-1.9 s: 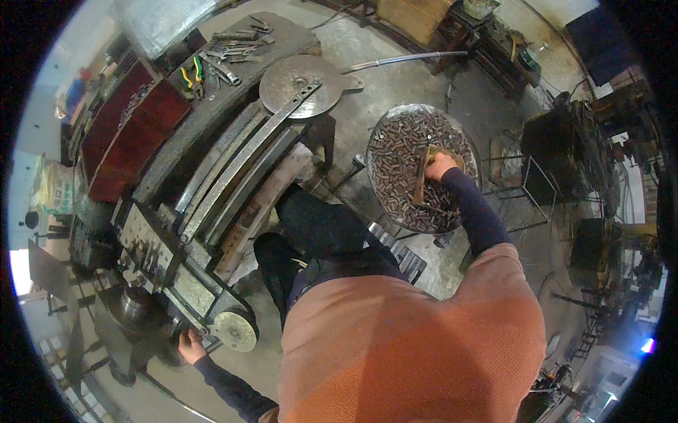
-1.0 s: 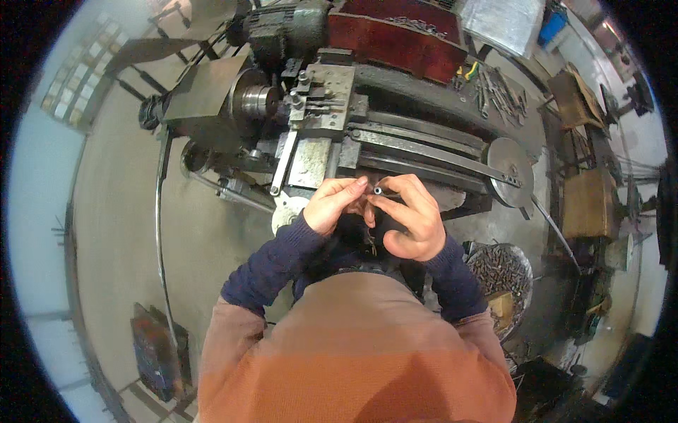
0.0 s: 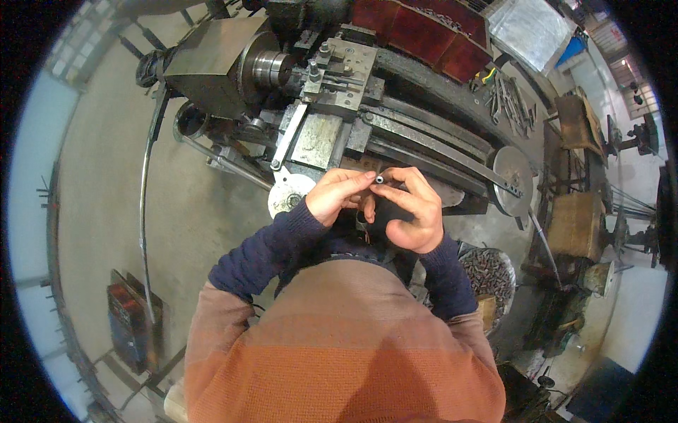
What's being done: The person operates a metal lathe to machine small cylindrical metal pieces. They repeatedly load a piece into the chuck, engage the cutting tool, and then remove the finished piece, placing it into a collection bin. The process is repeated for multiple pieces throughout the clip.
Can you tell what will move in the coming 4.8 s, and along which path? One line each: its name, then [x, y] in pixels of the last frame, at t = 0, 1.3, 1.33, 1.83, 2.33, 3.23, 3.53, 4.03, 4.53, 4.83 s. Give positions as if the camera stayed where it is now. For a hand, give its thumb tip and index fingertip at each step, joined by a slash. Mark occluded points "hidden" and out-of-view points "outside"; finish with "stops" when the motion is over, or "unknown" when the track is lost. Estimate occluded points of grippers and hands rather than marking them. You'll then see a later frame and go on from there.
small hollow metal cylinder: [379, 180] [372, 175] [370, 175] [367, 175] [359, 170] [334, 159] [318, 119] [300, 73] [303, 77] [310, 76]
long steel chuck clamping lever: [144, 178] [144, 178] [144, 178] [144, 178] [144, 178] [144, 178] [144, 178] [147, 174] [144, 173] [116, 173]
left hand: [368, 172]/[375, 195] [360, 168]/[371, 191] [360, 168]/[370, 191] [357, 169]/[368, 192] [350, 164]/[358, 172] [233, 159]/[232, 147] [135, 193]/[127, 181] [157, 222]/[152, 226] [144, 221]/[141, 219] [112, 201]/[111, 201]
right hand: [396, 220]/[380, 186] [387, 212]/[375, 181] [387, 212]/[374, 182] [385, 210]/[370, 182] [377, 207]/[361, 175] [354, 201]/[339, 170] [346, 156]/[325, 130] [310, 81]/[309, 77] [307, 83]/[302, 77] [313, 85]/[306, 77]

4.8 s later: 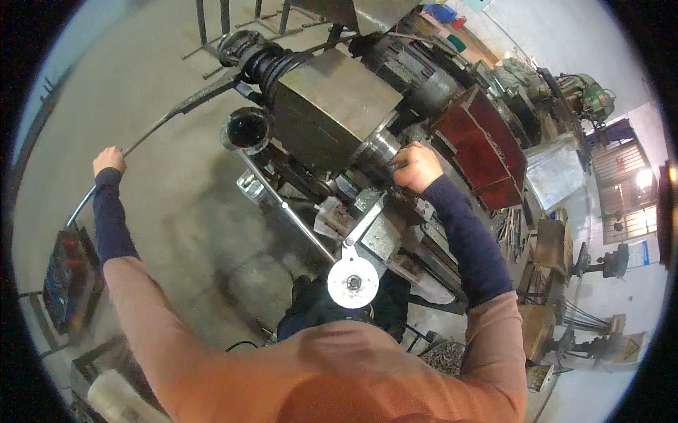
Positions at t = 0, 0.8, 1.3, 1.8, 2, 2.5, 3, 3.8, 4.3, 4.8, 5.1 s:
long steel chuck clamping lever: [143, 139] [161, 160] [161, 160] [161, 160] [161, 160] [161, 160] [161, 160] [161, 160] [161, 160] [163, 169] [201, 168]
steel cross-slide lever with pale disc: [286, 207] [286, 207] [293, 213] [299, 224] [300, 224] [308, 223] [288, 215] stops
steel carriage lever with large grey disc: [510, 346] [510, 346] [495, 341] [475, 349] [474, 350] [496, 337] [495, 342] [498, 348] [505, 354] stops
lathe carriage with tool post: [399, 209] [399, 209] [381, 184] [389, 182] [390, 183] [383, 176] [385, 180] [391, 188] [443, 212] stops
left hand: [117, 162]/[116, 160] [231, 172]/[234, 167] [229, 155]/[229, 159] [248, 161]/[245, 159] [249, 161]/[246, 158] [251, 158]/[248, 157] [240, 150]/[236, 153] [248, 184]/[240, 178] [229, 170]/[225, 163] [144, 179]/[137, 190] [179, 213]/[162, 219]
right hand: [396, 176]/[391, 164] [498, 302]/[502, 288] [490, 346]/[495, 348] [468, 361]/[470, 366] [466, 363]/[469, 367] [496, 343]/[499, 346] [490, 347]/[496, 349] [481, 339]/[485, 335] [491, 242]/[496, 221] [387, 166]/[389, 159] [396, 173]/[394, 163]

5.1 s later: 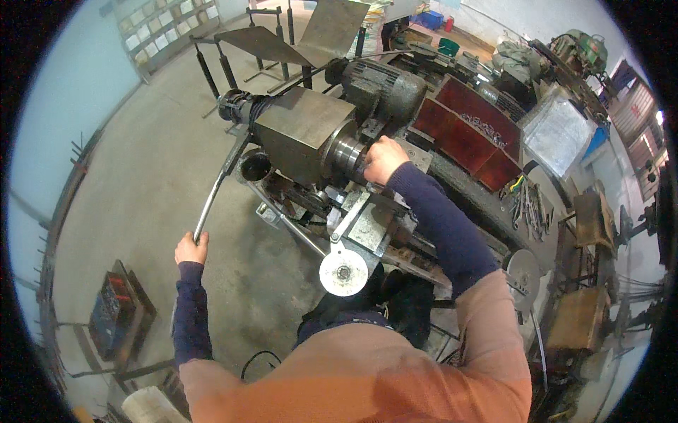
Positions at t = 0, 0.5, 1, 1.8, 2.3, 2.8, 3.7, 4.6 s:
small hollow metal cylinder: hidden [376, 239] [376, 245] [383, 246] [382, 248] [387, 243] hidden [367, 166]
long steel chuck clamping lever: [213, 194] [206, 210] [206, 210] [206, 210] [206, 210] [206, 210] [206, 210] [208, 197]
left hand: [205, 234]/[193, 241] [368, 231]/[372, 240] [367, 241]/[380, 247] [377, 241]/[385, 253] [376, 239]/[386, 254] [375, 237]/[386, 255] [331, 206]/[334, 206] [200, 232]/[191, 231]
right hand: [371, 171]/[370, 163] [393, 263]/[385, 248] [393, 270]/[381, 253] [392, 264]/[384, 250] [396, 269]/[386, 253] [400, 270]/[386, 252] [380, 219]/[372, 202] [370, 173]/[366, 165]

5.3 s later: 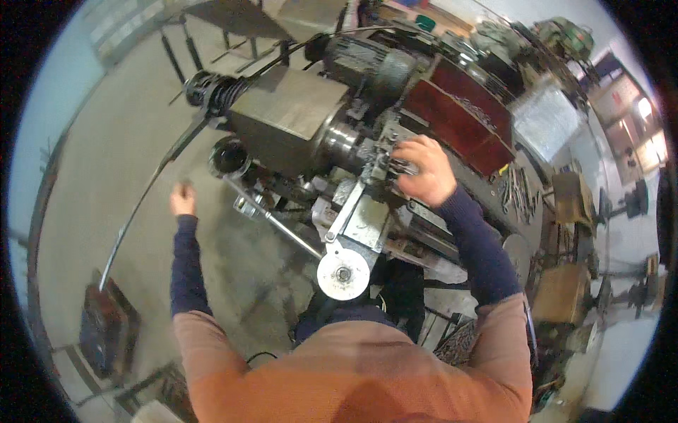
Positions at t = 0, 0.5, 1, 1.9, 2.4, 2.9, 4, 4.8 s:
steel cross-slide lever with pale disc: [272, 219] [272, 219] [283, 225] [260, 261] [260, 263] [259, 264] [261, 257] [259, 258]
steel carriage lever with large grey disc: [531, 326] [525, 315] [523, 311] [511, 330] stops
lathe carriage with tool post: [386, 180] [386, 180] [377, 174] [371, 196] stops
left hand: [196, 186]/[191, 182] [229, 194]/[223, 193] [222, 184]/[219, 179] [187, 246]/[184, 242] [187, 245]/[183, 240] [186, 250]/[182, 243] [190, 245]/[186, 237] [190, 245]/[185, 237]
right hand: [409, 181]/[402, 158] [523, 281]/[527, 271] [518, 328]/[528, 321] [503, 346]/[506, 346] stops

